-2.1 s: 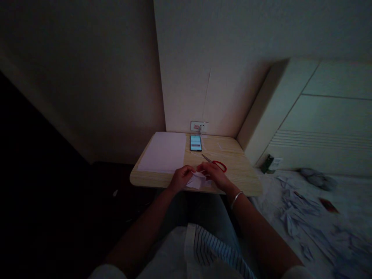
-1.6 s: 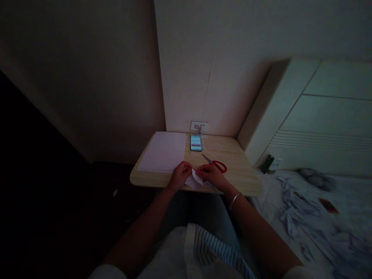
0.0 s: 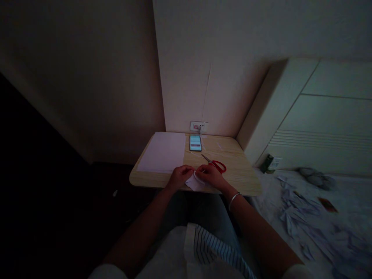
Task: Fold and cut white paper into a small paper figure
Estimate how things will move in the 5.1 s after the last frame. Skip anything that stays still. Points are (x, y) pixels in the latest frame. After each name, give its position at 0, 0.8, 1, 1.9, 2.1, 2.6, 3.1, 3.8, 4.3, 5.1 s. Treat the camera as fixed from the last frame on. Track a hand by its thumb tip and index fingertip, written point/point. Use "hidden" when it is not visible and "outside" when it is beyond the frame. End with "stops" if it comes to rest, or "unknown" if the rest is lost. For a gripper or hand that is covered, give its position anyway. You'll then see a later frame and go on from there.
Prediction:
small folded white paper figure: (195, 181) (196, 179) (195, 179) (194, 179) (194, 179) (193, 179) (195, 178) (197, 170) (197, 163) (193, 148)
left hand: (194, 172)/(194, 171) (197, 170)/(196, 170) (196, 170)/(196, 169) (192, 168)/(193, 167) (191, 168)/(193, 167) (194, 167)/(194, 166) (193, 167)/(192, 168) (195, 162)/(193, 158) (192, 154)/(191, 152) (190, 142)/(189, 143)
right hand: (196, 173)/(197, 176) (198, 172)/(200, 173) (198, 172)/(198, 173) (195, 172)/(197, 175) (194, 172)/(197, 175) (195, 172)/(198, 176) (195, 171)/(197, 172) (198, 163)/(199, 161) (199, 157)/(200, 154) (200, 145)/(197, 144)

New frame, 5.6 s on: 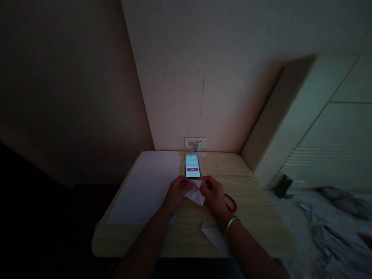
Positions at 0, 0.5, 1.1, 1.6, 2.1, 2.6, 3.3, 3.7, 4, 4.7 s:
large creased white paper sheet: hidden hidden (89, 228) (89, 228) (89, 228) (90, 227) (143, 178) (148, 179) stops
left hand: (193, 183)/(190, 182) (190, 182)/(192, 180) (192, 184)/(191, 184) (193, 185)/(191, 185) (193, 186)/(196, 187) (135, 210)/(127, 194) (161, 182)/(168, 172) (197, 184)/(198, 178) (191, 183)/(192, 181) (189, 182)/(191, 180)
right hand: (200, 183)/(197, 181) (197, 190)/(192, 184) (198, 186)/(193, 186) (196, 188)/(196, 187) (196, 188)/(195, 187) (197, 186)/(197, 187) (198, 186)/(197, 186) (199, 184)/(197, 184) (198, 185)/(196, 182) (200, 184)/(201, 187)

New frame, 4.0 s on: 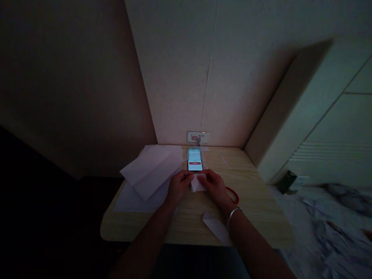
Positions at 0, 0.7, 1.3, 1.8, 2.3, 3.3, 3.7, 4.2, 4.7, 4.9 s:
right hand: (199, 178)/(198, 175) (202, 177)/(203, 180) (205, 175)/(206, 178) (205, 175)/(207, 177) (200, 178)/(198, 175) (199, 178)/(199, 181) (200, 178)/(199, 179) (199, 182)/(196, 173) (201, 183)/(197, 178) (199, 183)/(196, 180)

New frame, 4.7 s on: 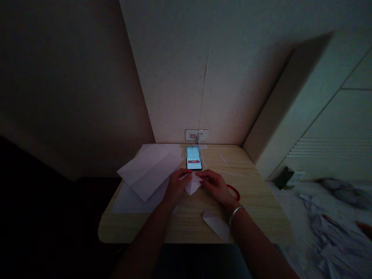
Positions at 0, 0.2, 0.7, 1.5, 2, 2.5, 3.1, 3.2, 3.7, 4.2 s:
small folded white paper figure: (193, 184) (193, 185) (195, 185) (195, 184) (195, 185) (195, 186) (194, 186) (195, 182) (200, 182) (201, 186)
left hand: (192, 175)/(191, 173) (194, 176)/(193, 174) (196, 178)/(194, 173) (196, 177)/(192, 172) (197, 177)/(193, 173) (197, 178)/(194, 175) (192, 173)/(194, 175) (189, 171)/(192, 172) (193, 178)/(195, 176) (196, 181)/(198, 178)
right hand: (200, 181)/(196, 176) (199, 181)/(195, 178) (198, 177)/(200, 178) (199, 178)/(197, 175) (199, 178)/(200, 178) (198, 179)/(199, 182) (196, 181)/(199, 186) (199, 178)/(201, 181) (203, 175)/(204, 177) (201, 178)/(203, 181)

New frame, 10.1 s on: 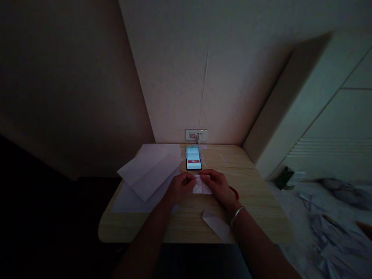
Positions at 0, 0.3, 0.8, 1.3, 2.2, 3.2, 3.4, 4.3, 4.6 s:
left hand: (196, 181)/(194, 182) (196, 178)/(193, 179) (195, 177)/(192, 179) (196, 179)/(193, 180) (197, 178)/(195, 178) (196, 179)/(193, 179) (195, 180)/(193, 180) (196, 178)/(194, 177) (197, 179)/(196, 174)

